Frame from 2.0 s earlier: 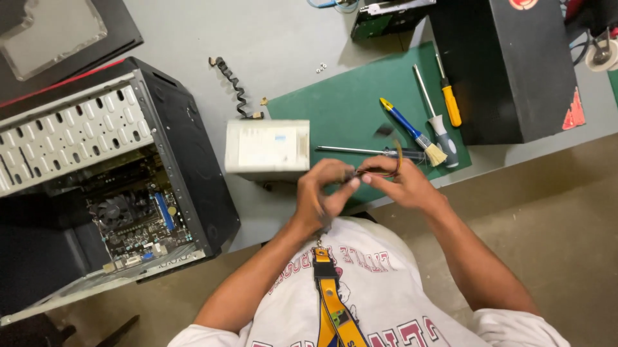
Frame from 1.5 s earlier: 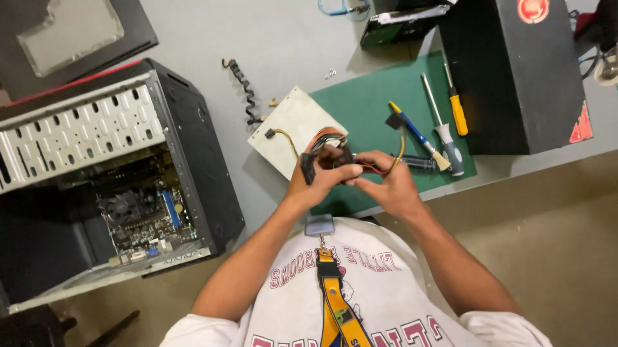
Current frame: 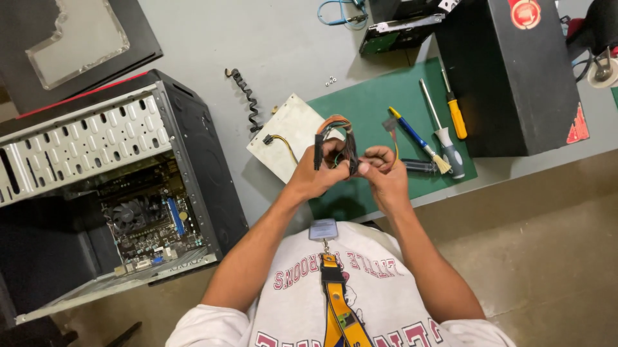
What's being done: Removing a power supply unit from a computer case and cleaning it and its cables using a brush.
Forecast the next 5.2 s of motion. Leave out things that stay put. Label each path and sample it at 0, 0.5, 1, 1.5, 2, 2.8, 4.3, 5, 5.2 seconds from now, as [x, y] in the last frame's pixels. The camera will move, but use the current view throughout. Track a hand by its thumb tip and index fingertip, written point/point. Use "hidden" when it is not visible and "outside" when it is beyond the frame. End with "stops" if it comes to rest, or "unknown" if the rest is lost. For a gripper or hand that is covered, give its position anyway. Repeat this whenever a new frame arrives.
left hand: [352, 162]/[353, 158] [342, 166]/[346, 162] [333, 150]/[331, 141] [328, 148]/[325, 143] [336, 150]/[333, 128] [341, 133]/[334, 130] [351, 114]/[341, 111] [356, 117]/[342, 100] [355, 115]/[339, 95]
right hand: [360, 166]/[367, 152] [350, 159]/[355, 155] [350, 161]/[362, 141] [341, 164]/[338, 162] [348, 161]/[350, 164] [344, 166]/[352, 167] [353, 136]/[358, 139] [361, 140]/[365, 129] [366, 140]/[365, 135]

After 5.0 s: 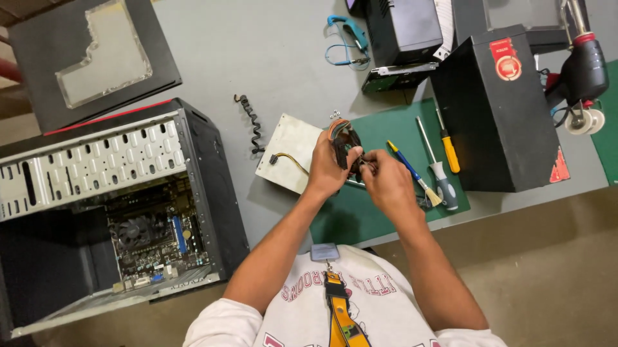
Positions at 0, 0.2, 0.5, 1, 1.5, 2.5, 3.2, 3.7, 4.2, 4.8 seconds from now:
left hand: [358, 148]/[345, 131] [357, 146]/[344, 127] [354, 138]/[337, 121] [353, 146]/[341, 131] [362, 157]/[355, 139] [353, 158]/[353, 147] [359, 159]/[350, 158] [362, 177]/[355, 160] [350, 212]/[360, 193] [330, 127]/[296, 116]
right hand: [362, 169]/[365, 159] [367, 169]/[366, 164] [363, 170]/[364, 175] [379, 148]/[373, 162] [375, 145]/[384, 162] [356, 183]/[374, 198] [358, 198]/[371, 210] [399, 161]/[395, 166] [409, 135]/[391, 137] [390, 182]/[366, 193]

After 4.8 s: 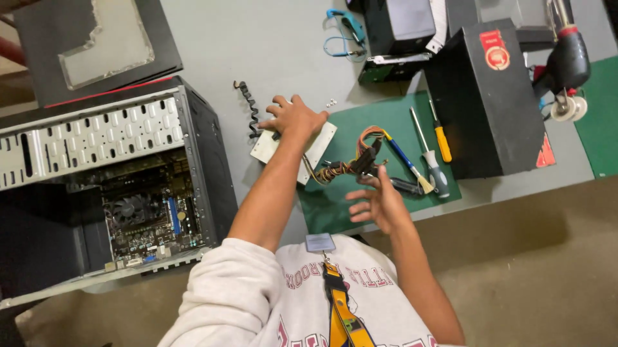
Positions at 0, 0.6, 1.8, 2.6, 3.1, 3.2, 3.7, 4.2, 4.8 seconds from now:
blue and yellow brush: [407, 161] [407, 161] [407, 161] [407, 161] [407, 161] [397, 163] [459, 202] [360, 238] [366, 203]
left hand: [327, 113]/[295, 102] [299, 152]/[273, 138] [305, 242]/[304, 245] [271, 290]/[269, 288] [259, 275]/[261, 273] [251, 275]/[247, 270] [285, 238]/[285, 229] [361, 225]/[364, 215] [352, 233]/[349, 221]
right hand: [385, 167]/[361, 180] [347, 206]/[344, 191] [415, 160]/[418, 157] [422, 201]/[424, 198] [420, 178]/[420, 170] [408, 178]/[411, 167] [438, 197]/[448, 198] [357, 231]/[367, 239] [362, 201]/[365, 193]

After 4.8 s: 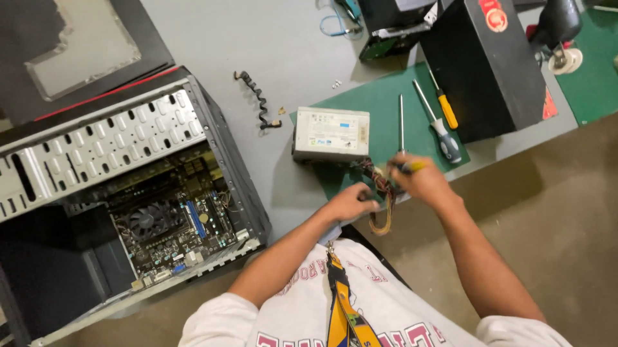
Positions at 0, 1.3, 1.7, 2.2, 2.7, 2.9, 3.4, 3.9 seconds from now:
blue and yellow brush: [406, 170] [376, 170] [382, 164] [401, 138] [404, 120] stops
left hand: [377, 206]/[369, 196] [331, 182]/[332, 178] [326, 184]/[325, 181] [353, 198]/[349, 195] [357, 184]/[354, 171] [365, 182]/[358, 163] [356, 172]/[352, 168] [360, 171]/[355, 169]
right hand: [389, 172]/[389, 164] [384, 173]/[378, 154] [382, 168]/[376, 155] [390, 146]/[395, 139] [400, 160]/[395, 161] [397, 129]/[399, 125] [386, 134]/[373, 127] [372, 148]/[365, 143]

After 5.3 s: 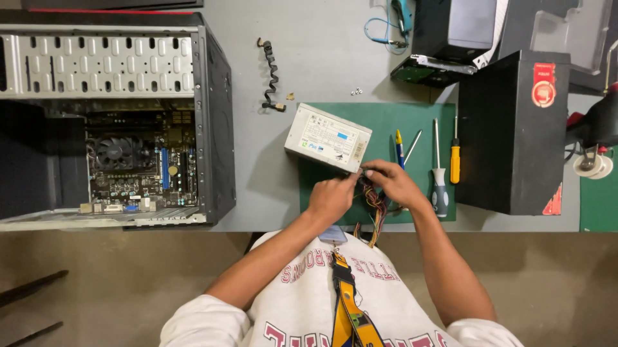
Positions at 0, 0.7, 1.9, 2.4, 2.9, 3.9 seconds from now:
grey power supply unit with cables: [328, 139] [323, 136] [325, 138] [315, 134] [322, 134] [314, 135]
left hand: [352, 185]/[359, 173] [351, 179]/[358, 171] [349, 185]/[346, 178] [347, 181]/[348, 174] [345, 179]/[348, 172] [334, 178]/[328, 171]
right hand: [367, 173]/[360, 166] [366, 187]/[363, 186] [371, 150]/[369, 143] [363, 163]/[359, 133] [355, 170]/[357, 168] [353, 164]/[352, 165]

